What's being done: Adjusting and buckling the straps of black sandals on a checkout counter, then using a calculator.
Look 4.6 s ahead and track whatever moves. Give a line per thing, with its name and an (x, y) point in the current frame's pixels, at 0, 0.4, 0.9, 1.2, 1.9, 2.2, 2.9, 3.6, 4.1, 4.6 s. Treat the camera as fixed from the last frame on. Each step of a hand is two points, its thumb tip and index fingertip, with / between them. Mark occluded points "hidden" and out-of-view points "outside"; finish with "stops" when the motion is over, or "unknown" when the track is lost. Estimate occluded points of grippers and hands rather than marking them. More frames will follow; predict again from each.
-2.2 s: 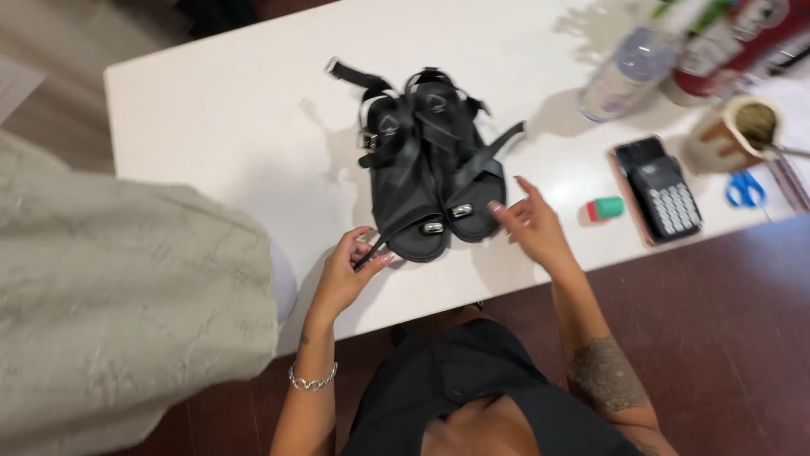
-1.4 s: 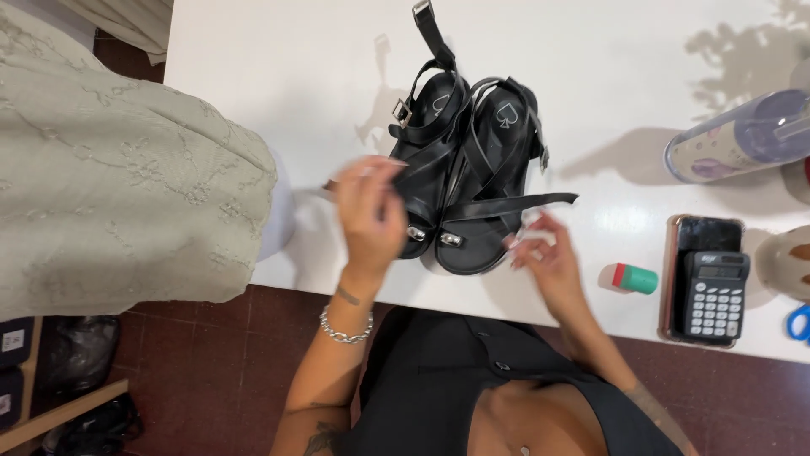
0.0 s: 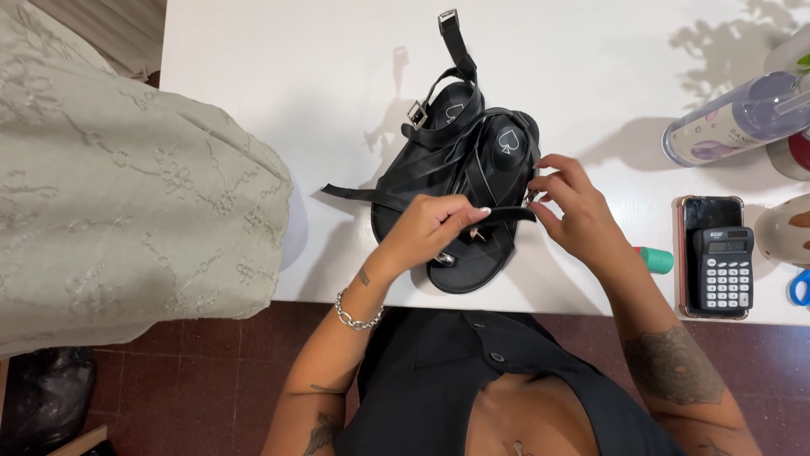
black strappy sandal: (487, 200) (510, 233) (522, 232) (526, 229) (526, 227) (526, 230) (523, 231) (511, 223) stops
left hand: (480, 211)/(474, 233) (507, 233)/(517, 230) (527, 252)/(532, 255) (549, 250)/(546, 263) (553, 249)/(560, 255) (553, 238)/(557, 250) (555, 237)/(565, 243) (567, 260)/(573, 227) (576, 253)/(580, 242) (556, 253)/(562, 238)
right hand: (534, 201)/(531, 185) (548, 244)/(554, 227) (558, 258)/(565, 240) (558, 261)/(563, 237) (561, 257)/(573, 241) (565, 252)/(569, 232) (564, 246)/(571, 225) (583, 240)/(574, 241) (583, 245)/(585, 249) (598, 243)/(601, 254)

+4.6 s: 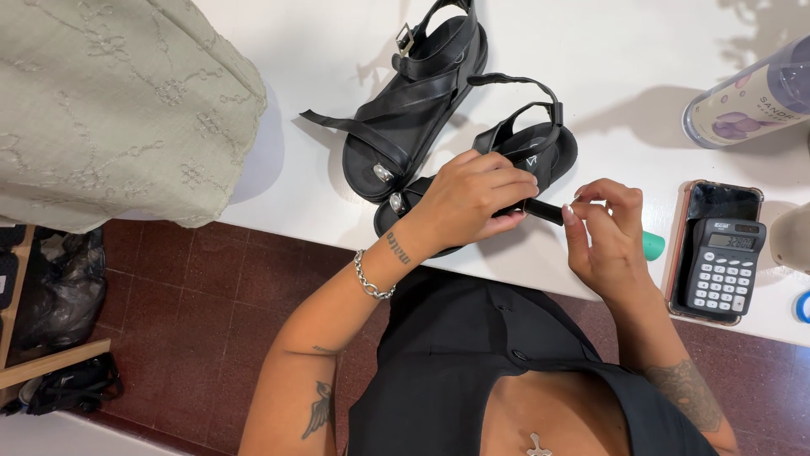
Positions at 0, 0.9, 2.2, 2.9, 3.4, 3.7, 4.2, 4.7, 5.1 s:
left hand: (524, 210)/(531, 192) (495, 216)/(491, 171) (494, 194)/(495, 194) (486, 205)/(495, 200) (483, 201)/(488, 196) (479, 199)/(484, 200) (481, 201)/(487, 200) (504, 219)/(508, 196) (513, 208)/(502, 195)
right hand: (572, 206)/(574, 219) (573, 200)/(563, 203) (516, 203)/(517, 191) (514, 207)/(511, 186) (512, 207)/(512, 182) (511, 204)/(512, 180) (513, 199)/(511, 178) (517, 194)/(515, 177) (531, 206)/(525, 184)

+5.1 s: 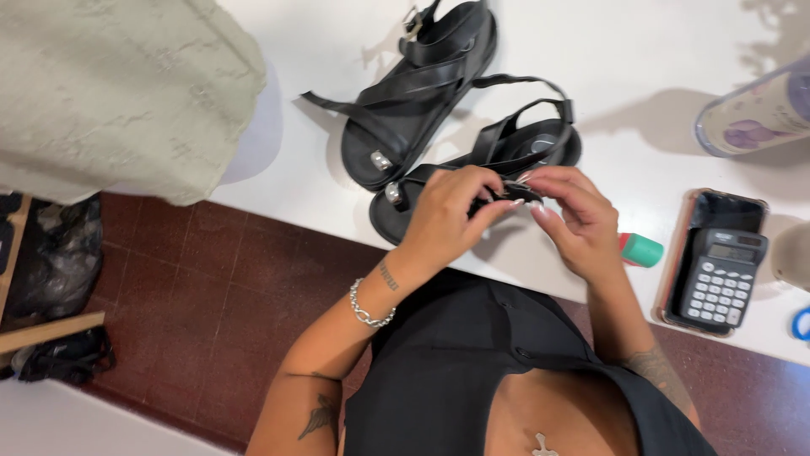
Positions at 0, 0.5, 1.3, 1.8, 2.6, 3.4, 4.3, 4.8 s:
black strappy sandal: (485, 179) (494, 181) (499, 177) (494, 178) (531, 201) stops
left hand: (513, 206)/(502, 191) (509, 218)/(517, 198) (520, 205)/(546, 175) (515, 211)/(542, 198) (572, 226)/(616, 219) (558, 217)/(581, 212) (562, 224)/(572, 203) (561, 223)/(567, 205)
right hand: (532, 205)/(526, 182) (544, 196)/(530, 192) (556, 216)/(558, 208) (532, 214)/(540, 222) (611, 241)/(606, 242) (577, 238)/(569, 234) (602, 231)/(606, 226) (591, 222)/(582, 233)

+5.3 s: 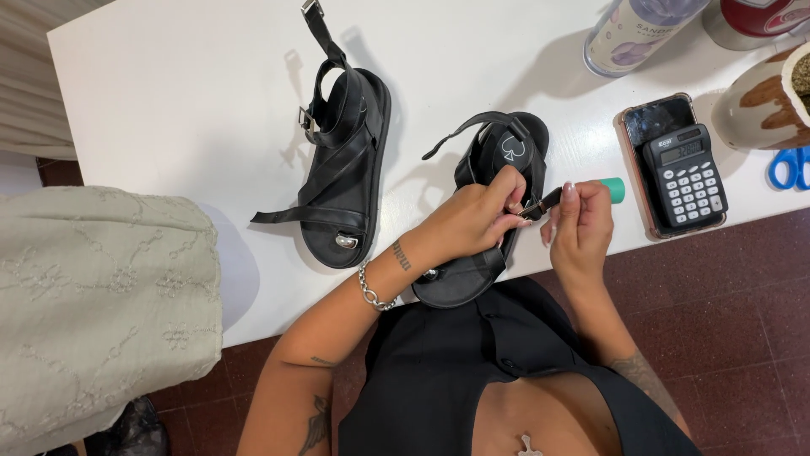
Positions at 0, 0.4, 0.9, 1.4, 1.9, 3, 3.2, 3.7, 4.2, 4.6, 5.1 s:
black strappy sandal: (485, 210) (486, 210) (471, 220) (478, 222) (462, 201) (497, 234) (496, 225) (489, 223) stops
left hand: (523, 221)/(514, 204) (474, 213)/(458, 192) (482, 161)/(471, 111) (514, 156)/(522, 111) (447, 88)/(438, 91) (450, 155)/(473, 98) (461, 155)/(473, 144) (455, 153)/(437, 137) (439, 145)/(447, 148) (423, 161)/(421, 143) (431, 194)/(427, 200)
right hand: (573, 189)/(565, 198) (574, 180)/(572, 178) (484, 209)/(495, 188) (515, 207)/(525, 204) (516, 173)/(521, 164) (493, 173)/(495, 140) (488, 174)/(490, 143) (465, 173)/(462, 140) (463, 172)/(458, 136) (459, 165)/(452, 132) (445, 172)/(432, 153)

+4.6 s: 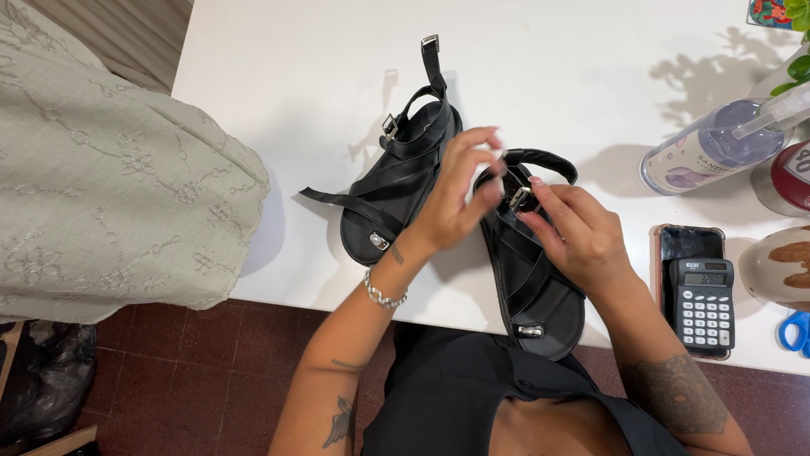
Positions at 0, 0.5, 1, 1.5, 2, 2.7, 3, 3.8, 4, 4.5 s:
left hand: (500, 190)/(499, 177) (492, 222)/(483, 227) (461, 204)/(474, 221) (454, 200)/(467, 215) (466, 204)/(480, 220) (461, 199)/(476, 216) (479, 210)/(489, 222) (517, 217)/(503, 217) (509, 208)/(508, 222) (516, 212)/(519, 190)
right hand: (523, 208)/(530, 177) (509, 209)/(506, 188) (498, 207)/(500, 189) (498, 214)/(495, 190) (503, 212)/(500, 191) (507, 203)/(501, 185) (501, 211)/(497, 193) (526, 224)/(525, 198) (539, 219)/(534, 198) (536, 228)/(539, 227)

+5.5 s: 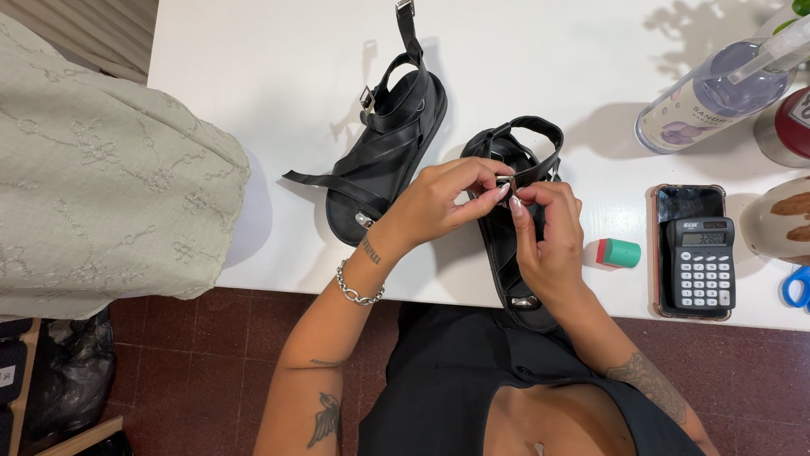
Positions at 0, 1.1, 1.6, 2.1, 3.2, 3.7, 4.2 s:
left hand: (501, 193)/(489, 192) (501, 190)/(507, 169) (501, 194)/(510, 175) (518, 217)/(520, 164) (546, 211)/(558, 155) (531, 197)/(527, 175) (494, 184)/(503, 174)
right hand: (517, 201)/(518, 197) (520, 202)/(520, 196) (529, 197)/(528, 195) (530, 188)/(534, 186) (577, 170)/(562, 188) (568, 173)/(558, 194) (544, 199)/(545, 146)

